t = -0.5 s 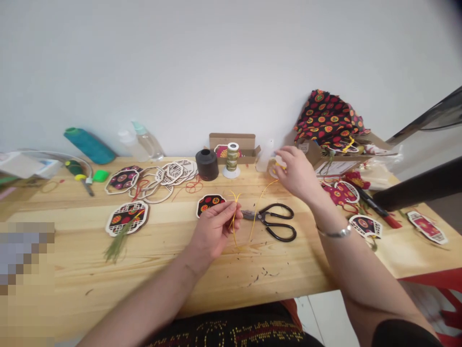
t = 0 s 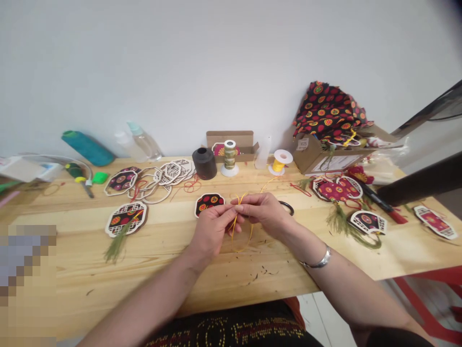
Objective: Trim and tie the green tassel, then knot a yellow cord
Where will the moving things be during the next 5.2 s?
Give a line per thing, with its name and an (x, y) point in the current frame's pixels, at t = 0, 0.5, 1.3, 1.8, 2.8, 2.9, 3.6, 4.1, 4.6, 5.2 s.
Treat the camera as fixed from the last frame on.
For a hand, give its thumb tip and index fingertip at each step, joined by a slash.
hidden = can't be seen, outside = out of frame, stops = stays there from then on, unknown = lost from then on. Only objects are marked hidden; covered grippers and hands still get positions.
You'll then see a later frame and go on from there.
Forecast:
yellow cord: (238, 209) (250, 209) (256, 211) (258, 210) (259, 210) (259, 210) (234, 213) (238, 212) (249, 218) (251, 219)
left hand: (243, 208)/(243, 214) (251, 219)/(252, 222) (255, 226)/(253, 229) (255, 228)/(256, 231) (255, 230)/(256, 235) (256, 230)/(256, 236) (237, 205)/(237, 208) (240, 208)/(239, 210) (252, 225)/(250, 232) (254, 230)/(253, 238)
right hand: (236, 206)/(233, 209) (251, 188)/(255, 197) (261, 180)/(267, 188) (266, 175)/(274, 185) (269, 173)/(277, 184) (268, 174)/(275, 184) (239, 228)/(240, 231) (250, 213)/(252, 218) (252, 201)/(255, 204) (251, 199)/(254, 202)

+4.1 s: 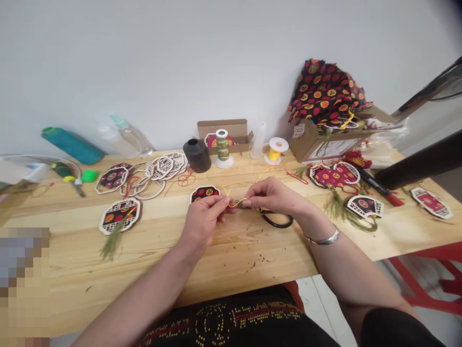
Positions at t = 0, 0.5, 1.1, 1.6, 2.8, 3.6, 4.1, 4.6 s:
yellow cord: (232, 203) (244, 208) (246, 210) (235, 202) (245, 206) (248, 206) (248, 205) (251, 202)
left hand: (234, 199)/(233, 202) (247, 215)/(246, 222) (249, 220)/(248, 229) (238, 206)/(240, 214) (247, 217)/(245, 225) (249, 223)/(246, 234) (248, 223)/(244, 234) (248, 225)/(244, 238)
right hand: (244, 203)/(247, 209) (246, 191)/(250, 195) (245, 189)/(249, 193) (236, 203)/(246, 216) (241, 192)/(253, 199) (246, 189)/(255, 194) (247, 187)/(255, 192) (255, 177)/(262, 184)

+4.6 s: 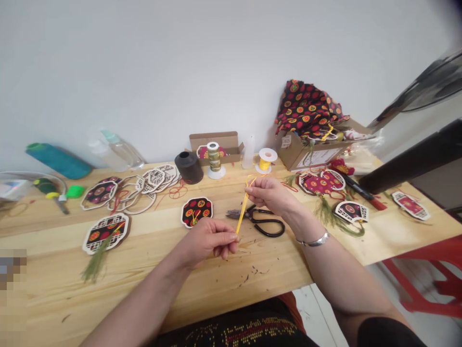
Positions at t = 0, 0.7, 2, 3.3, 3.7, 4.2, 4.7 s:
white spool of yellow cord: (266, 161) (266, 161) (266, 161) (266, 161) (266, 161) (258, 169) (258, 171)
yellow cord: (242, 213) (246, 214) (236, 209) (234, 201) (235, 200) (222, 211) (212, 224)
left hand: (240, 237)/(235, 250) (237, 252)/(231, 263) (243, 214)/(234, 189) (233, 208)/(234, 214) (234, 209)/(234, 216) (232, 208)/(232, 214) (224, 205)/(226, 207)
right hand: (244, 188)/(253, 194) (255, 180)/(262, 185) (235, 203)/(239, 205) (264, 165)/(256, 166) (267, 153)/(260, 154) (272, 163)/(267, 156) (272, 221)/(257, 217)

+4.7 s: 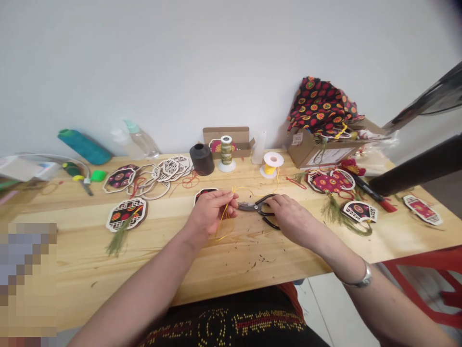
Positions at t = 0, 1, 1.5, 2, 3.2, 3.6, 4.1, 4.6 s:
yellow cord: (224, 211) (216, 213) (215, 217) (217, 224) (218, 228) (214, 216) (218, 221) (226, 214)
black scissors: (263, 209) (252, 197) (250, 205) (253, 203) (254, 204) (265, 214) (269, 215) (269, 215)
left hand: (236, 195)/(238, 197) (227, 192)/(227, 197) (229, 196)/(231, 201) (233, 199)/(234, 203) (234, 200)/(235, 204) (223, 191)/(225, 195) (230, 196)/(230, 200) (238, 205)/(238, 216)
right hand: (280, 214)/(266, 209) (266, 204)/(251, 217) (245, 213)/(262, 221) (245, 211)/(264, 218) (245, 212)/(265, 217) (260, 231)/(276, 223) (265, 197)/(263, 200) (239, 207)/(231, 195)

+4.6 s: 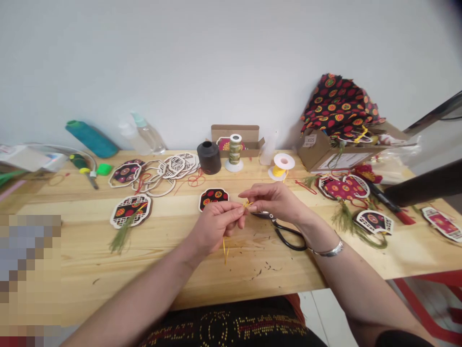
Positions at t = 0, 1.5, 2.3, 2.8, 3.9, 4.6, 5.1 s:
yellow cord: (235, 217) (255, 201) (260, 196) (260, 197) (261, 194) (239, 207) (239, 208)
left hand: (247, 208)/(247, 220) (254, 217)/(252, 225) (252, 217)/(252, 223) (250, 218)/(250, 223) (247, 215)/(249, 222) (223, 227)/(224, 230) (222, 231)/(227, 227)
right hand: (249, 210)/(240, 197) (268, 177)/(271, 181) (280, 168)/(281, 175) (279, 170)/(282, 176) (281, 170)/(285, 177) (259, 185)/(263, 191) (262, 183)/(266, 189)

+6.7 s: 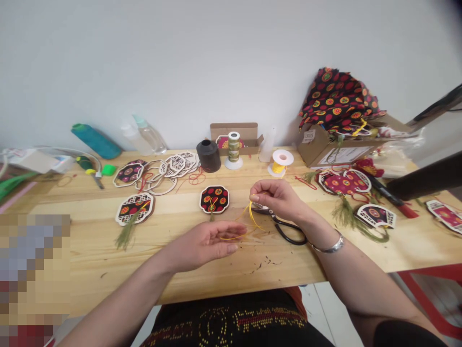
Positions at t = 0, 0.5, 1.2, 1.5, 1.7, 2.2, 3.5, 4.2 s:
yellow cord: (251, 214) (248, 222) (242, 221) (242, 222) (242, 222) (244, 214) (246, 213) (253, 208)
left hand: (238, 248)/(248, 228) (249, 211)/(253, 212) (241, 205)/(247, 211) (246, 211)/(249, 216) (245, 212)/(249, 218) (244, 213)/(247, 221) (245, 213)/(249, 214) (246, 215)/(247, 219)
right hand: (250, 198)/(254, 202) (246, 201)/(249, 205) (247, 200)/(249, 205) (246, 201)/(249, 204) (247, 200)/(250, 204) (248, 197)/(252, 202) (245, 204)/(245, 207) (252, 194)/(253, 196)

